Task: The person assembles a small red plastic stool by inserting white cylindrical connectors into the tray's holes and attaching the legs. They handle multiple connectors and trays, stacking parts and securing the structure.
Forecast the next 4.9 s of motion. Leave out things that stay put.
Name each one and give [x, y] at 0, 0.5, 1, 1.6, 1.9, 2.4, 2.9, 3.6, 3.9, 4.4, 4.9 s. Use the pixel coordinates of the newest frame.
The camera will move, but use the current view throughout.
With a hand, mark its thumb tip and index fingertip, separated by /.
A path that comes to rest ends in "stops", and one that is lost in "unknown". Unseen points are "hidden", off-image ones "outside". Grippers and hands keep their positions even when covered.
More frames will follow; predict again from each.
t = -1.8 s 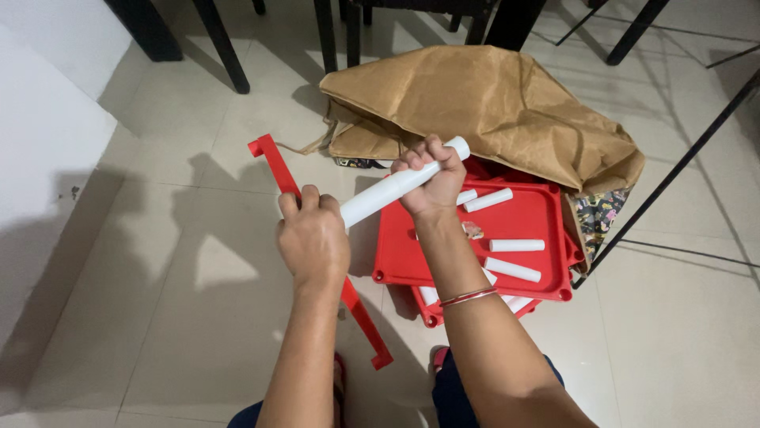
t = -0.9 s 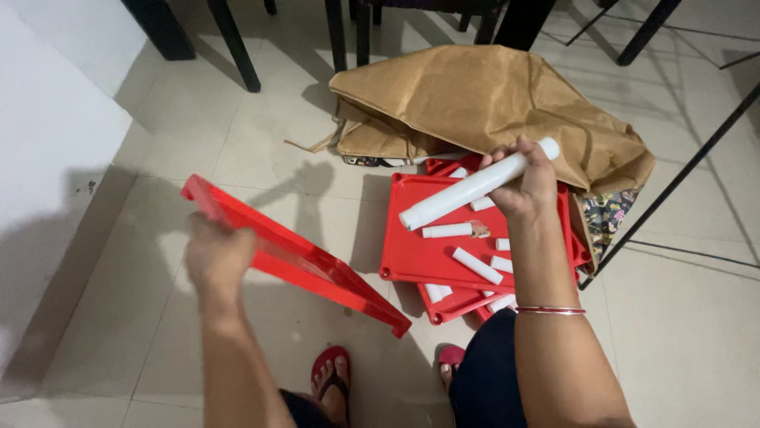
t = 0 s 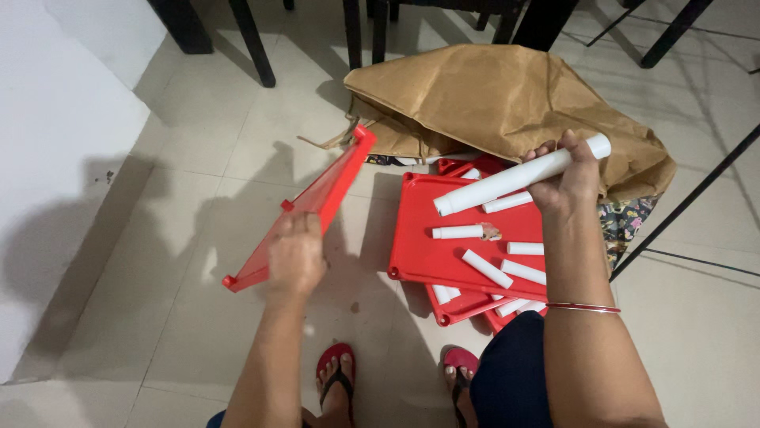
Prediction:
red plastic tray: [303, 214] [283, 211] [312, 239] stops
white plastic connector tube: [476, 193] [481, 173] [472, 148] [453, 157] [456, 182] [496, 248] [418, 182] [419, 190] [401, 184] [384, 187] [392, 191]
white plastic connector tube: [566, 158] [567, 148] [553, 138] [533, 140] [525, 146] [560, 154] [521, 208] [485, 217] [477, 224] [479, 213] [467, 226]
left hand: [311, 245]/[310, 219] [254, 239]/[240, 245] [305, 319]/[307, 319] [314, 249]/[293, 245] [454, 206]/[430, 169] [514, 279]/[508, 247] [399, 177]/[405, 159] [421, 190]/[399, 163] [405, 183]/[381, 159] [387, 177]/[364, 167] [399, 179]/[371, 174]
right hand: [570, 134]/[563, 144] [587, 125]/[567, 134] [568, 124]/[552, 125] [548, 125]/[531, 129] [541, 121]/[519, 130] [616, 114]/[562, 127] [502, 202]/[506, 189] [465, 194]/[465, 192] [458, 205]/[453, 195] [476, 184]/[467, 184] [444, 211]/[440, 193]

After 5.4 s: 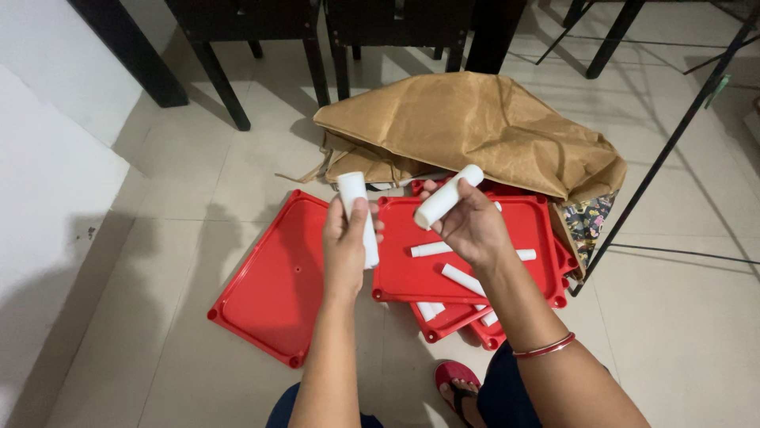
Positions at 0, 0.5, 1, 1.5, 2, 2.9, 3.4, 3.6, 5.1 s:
white plastic connector tube: [359, 220] [409, 227] [381, 210] [347, 224] [371, 228] [412, 200] [393, 200] [399, 198] [384, 214]
white plastic connector tube: [449, 196] [471, 186] [427, 211] [490, 232] [482, 254] hidden hidden [458, 237] [458, 237]
left hand: [359, 199]/[365, 195] [421, 238]/[412, 207] [379, 207]/[375, 188] [356, 223]/[346, 206] [372, 224]/[363, 216] [341, 233]/[327, 228] [281, 345]/[262, 359] [282, 375]/[270, 396] unknown
right hand: [465, 179]/[446, 181] [493, 171]/[469, 173] [407, 225]/[416, 211] [484, 220]/[495, 232] [492, 242]/[493, 243] [411, 218]/[414, 194] [385, 212]/[391, 191] [389, 209]/[394, 193] [382, 220]/[387, 208]

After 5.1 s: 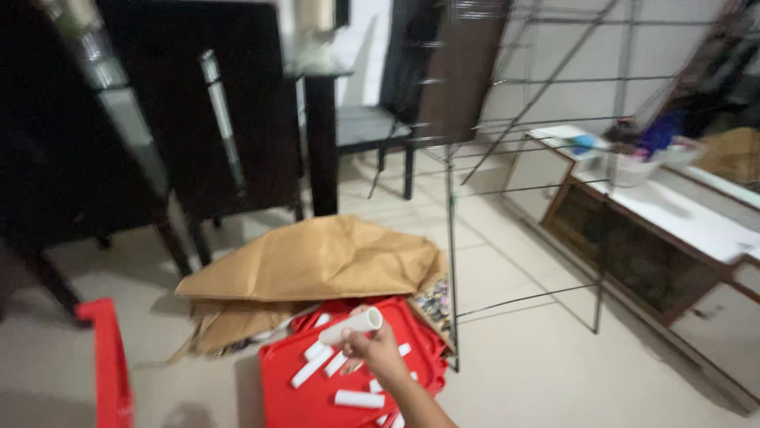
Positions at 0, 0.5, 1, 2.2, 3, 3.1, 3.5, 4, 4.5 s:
red plastic tray: hidden hidden [255, 384] [279, 415] [291, 411] [293, 410] [298, 408] [297, 406] [289, 406]
white plastic connector tube: [350, 327] [360, 338] [366, 336] [293, 372] [310, 361] [314, 360] [322, 357] [339, 369] [349, 382]
right hand: [350, 334]/[352, 321] [367, 325]/[361, 329] [375, 318]/[395, 307] [302, 357]/[312, 344] [308, 353]/[327, 327] [310, 352]/[328, 328] [318, 347]/[334, 331] [336, 337]/[336, 348] [339, 352]/[343, 363]

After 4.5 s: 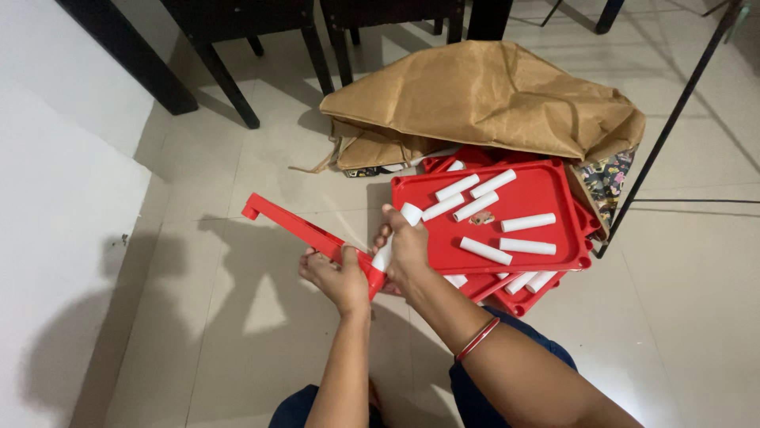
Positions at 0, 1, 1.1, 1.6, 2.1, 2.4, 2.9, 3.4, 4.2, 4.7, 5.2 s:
red plastic tray: [338, 252] [304, 220] [288, 205] [277, 212] [278, 227] [278, 212] [285, 210] [259, 193] [295, 207] [345, 212] [352, 210]
white plastic connector tube: [394, 238] [395, 227] [393, 221] [374, 218] [326, 210] [325, 204] [335, 212] [363, 256] [321, 342] [330, 354] [337, 346]
white plastic connector tube: [475, 206] [475, 206] [475, 206] [475, 206] [475, 206] [475, 206] [479, 212] [494, 149] [339, 172] [340, 170] [357, 165]
left hand: [344, 246]/[320, 244] [340, 232]/[316, 233] [342, 229]/[315, 231] [300, 220]/[284, 223] [281, 241]/[279, 240] [284, 236]/[279, 240] [292, 238]/[286, 240] [293, 241]/[275, 227] [277, 275]/[263, 237] [307, 270]/[299, 231] [314, 268]/[310, 229]
right hand: [386, 208]/[390, 220] [384, 203]/[386, 215] [369, 218]/[374, 223] [346, 244]/[354, 233] [430, 210]/[427, 194] [469, 230]/[471, 211] [466, 230]/[468, 225] [490, 157]/[510, 140] [376, 160]/[357, 134] [360, 190]/[356, 153] [376, 185]/[377, 156]

